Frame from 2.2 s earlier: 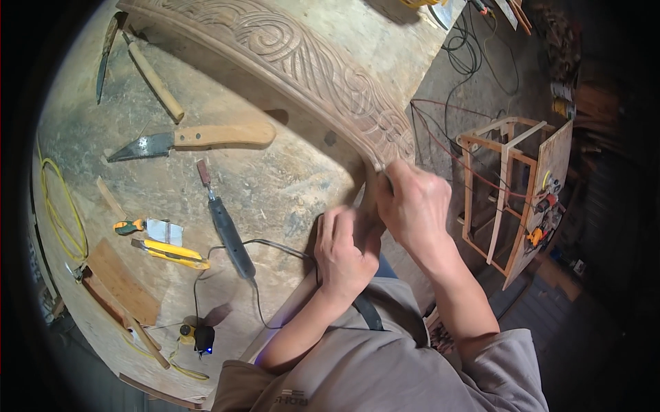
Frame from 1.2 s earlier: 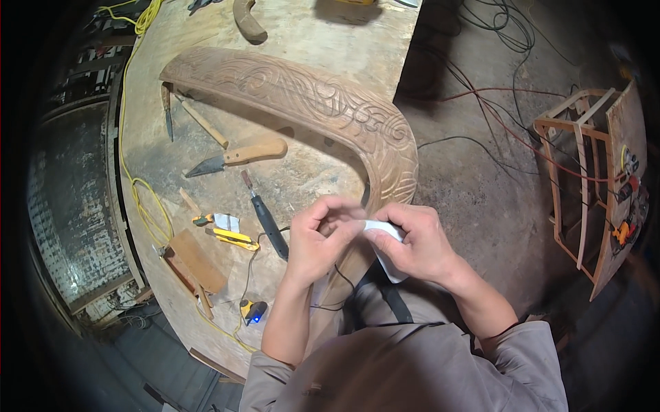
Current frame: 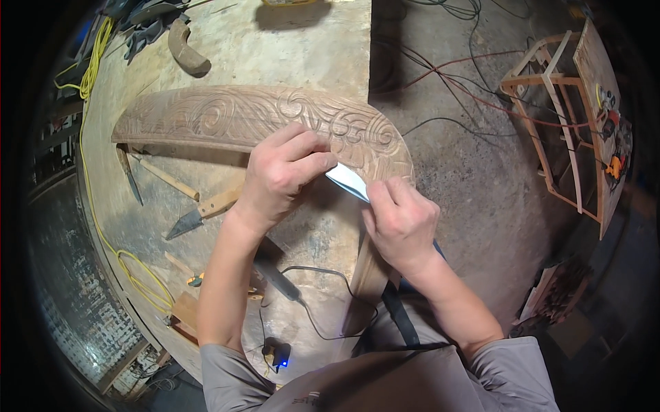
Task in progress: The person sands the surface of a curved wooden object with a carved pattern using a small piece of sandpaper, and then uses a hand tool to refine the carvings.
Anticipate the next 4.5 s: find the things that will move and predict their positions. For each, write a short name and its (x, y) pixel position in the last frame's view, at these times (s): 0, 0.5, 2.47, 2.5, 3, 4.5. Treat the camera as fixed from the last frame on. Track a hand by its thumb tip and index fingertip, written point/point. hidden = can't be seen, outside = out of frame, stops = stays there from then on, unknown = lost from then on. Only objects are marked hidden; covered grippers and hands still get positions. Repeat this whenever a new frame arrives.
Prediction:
folded sandpaper disc: (349, 181) (357, 188) (399, 250) (399, 248) (402, 179) (373, 159)
curved carved wooden piece: (332, 122) (332, 122) (332, 122) (332, 122) (284, 120) (283, 112)
left hand: (325, 165)/(329, 158) (331, 163)/(337, 157) (376, 234)/(377, 237) (375, 231)/(375, 233) (382, 223)/(356, 210) (390, 225)/(367, 209)
right hand: (369, 199)/(374, 197) (374, 208)/(378, 207) (387, 250)/(393, 238) (386, 247)/(392, 236) (375, 158)/(393, 153) (360, 153)/(373, 155)

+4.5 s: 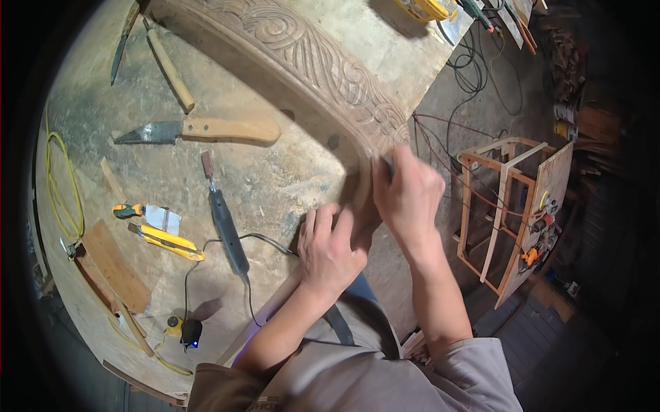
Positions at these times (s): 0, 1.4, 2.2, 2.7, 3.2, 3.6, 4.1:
folded sandpaper disc: (387, 168) (383, 191) (399, 115) (409, 109) (381, 204) stops
curved carved wooden piece: (345, 84) (342, 80) (327, 77) (329, 75) (336, 85) stops
left hand: (361, 229)/(349, 207) (360, 228)/(352, 206) (357, 220)/(344, 203) stops
right hand: (377, 157)/(390, 165) (364, 164)/(388, 161) (363, 88)/(388, 84) (384, 78)/(397, 79) (369, 168)/(383, 165) (375, 160)/(387, 165) (372, 156)/(385, 160)

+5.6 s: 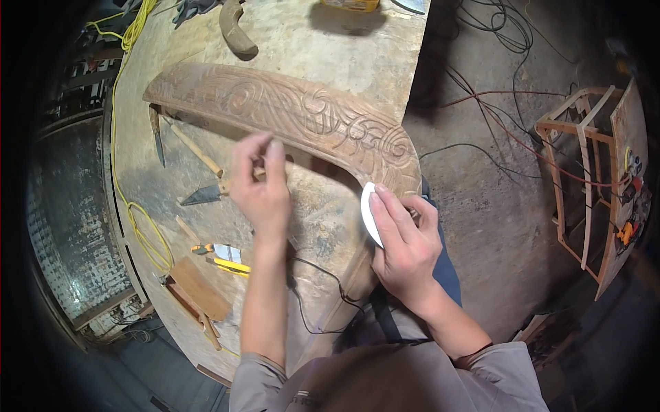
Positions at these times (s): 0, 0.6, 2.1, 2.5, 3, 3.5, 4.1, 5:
folded sandpaper disc: (370, 213) (361, 205) (364, 214) (352, 188) (480, 178) (453, 229) (361, 211) (358, 199)
left hand: (278, 147)/(273, 136) (281, 104)/(287, 90) (283, 99)/(285, 88) (278, 104)/(287, 89) (275, 103)/(282, 90) (355, 185)/(349, 183) (276, 124)/(278, 134) (289, 92)/(286, 86)
right hand: (384, 229)/(376, 197) (376, 226)/(369, 191) (376, 236)/(372, 199) (368, 215)/(365, 178) (470, 186)/(471, 163) (453, 234)/(447, 222) (379, 228)/(369, 198) (382, 225)/(369, 189)

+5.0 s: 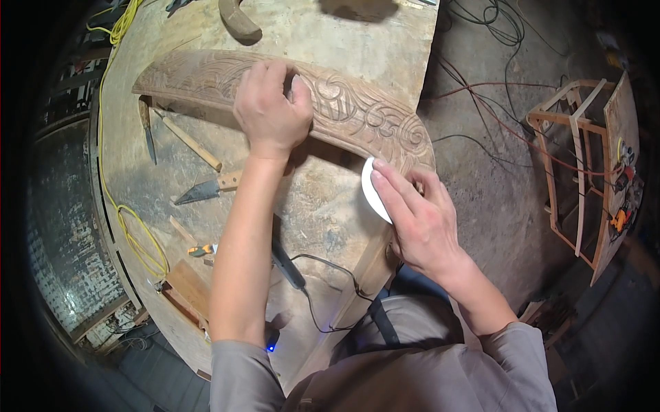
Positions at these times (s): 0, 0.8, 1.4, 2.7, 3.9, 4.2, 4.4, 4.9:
folded sandpaper disc: (373, 190) (400, 204) (408, 189) (422, 179) (372, 191) (377, 192) (373, 186) (397, 217)
left hand: (297, 78)/(294, 72) (298, 76)/(296, 71) (301, 77)/(298, 70) (287, 82)/(282, 74) (285, 74)/(279, 70) stops
right hand: (397, 216)/(385, 179) (421, 221)/(396, 194) (423, 207)/(394, 189) (434, 202)/(427, 156) (398, 211)/(383, 175) (402, 212)/(385, 176) (402, 210)/(384, 175) (416, 236)/(395, 203)

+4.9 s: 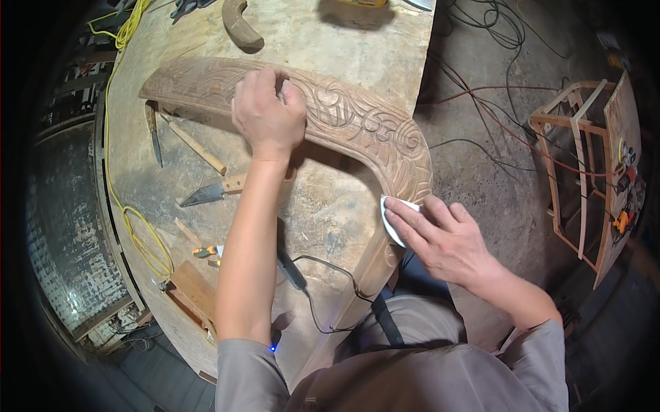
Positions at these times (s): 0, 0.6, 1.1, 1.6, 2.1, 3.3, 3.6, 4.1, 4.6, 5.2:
folded sandpaper disc: (396, 218) (480, 210) (411, 235) (393, 232) (399, 201) (388, 168) (399, 197) (469, 141) (451, 219) (375, 187)
curved carved wooden piece: (359, 118) (362, 120) (362, 120) (353, 112) (337, 105) (335, 113) (342, 115) (349, 116) (342, 116) (360, 117)
left hand: (287, 82)/(283, 75) (307, 105)/(293, 106) (368, 214)/(367, 207) (389, 262)/(372, 243) (379, 256)/(366, 246) (382, 253)/(370, 247) (376, 254)/(366, 248) (380, 235)/(369, 232) (353, 161)/(359, 170) (380, 239)/(374, 222)
right hand: (415, 237)/(394, 204) (477, 217)/(475, 194) (414, 240)/(420, 234) (411, 257)/(385, 235) (425, 195)/(382, 183) (417, 154)/(374, 160) (430, 190)/(381, 186) (472, 157)/(460, 116) (452, 232)/(449, 203) (393, 203)/(388, 166)

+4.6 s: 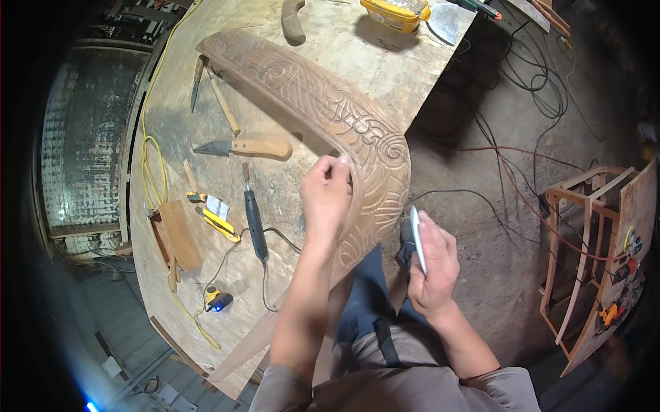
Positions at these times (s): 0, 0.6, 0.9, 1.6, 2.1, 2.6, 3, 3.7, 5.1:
folded sandpaper disc: (418, 239) (354, 184) (484, 218) (421, 242) (410, 245) (447, 253) (472, 205) (453, 196) (415, 240)
curved carved wooden piece: (351, 118) (362, 121) (368, 128) (362, 127) (354, 127) (359, 119) (354, 128) (359, 129) (349, 116)
left hand: (347, 160)/(350, 170) (348, 239)/(346, 220) (360, 223)/(348, 206) (376, 174)/(341, 150) (363, 200)/(333, 159) (365, 176)/(344, 144) (381, 192)/(331, 158) (364, 180)/(315, 161) (391, 223)/(390, 231)
right hand: (416, 253)/(419, 221) (366, 205)/(371, 168) (476, 223)/(480, 201) (417, 251)/(424, 229) (408, 252)/(416, 232) (446, 259)/(451, 238) (474, 211)/(470, 197) (454, 200)/(458, 192) (412, 246)/(407, 236)

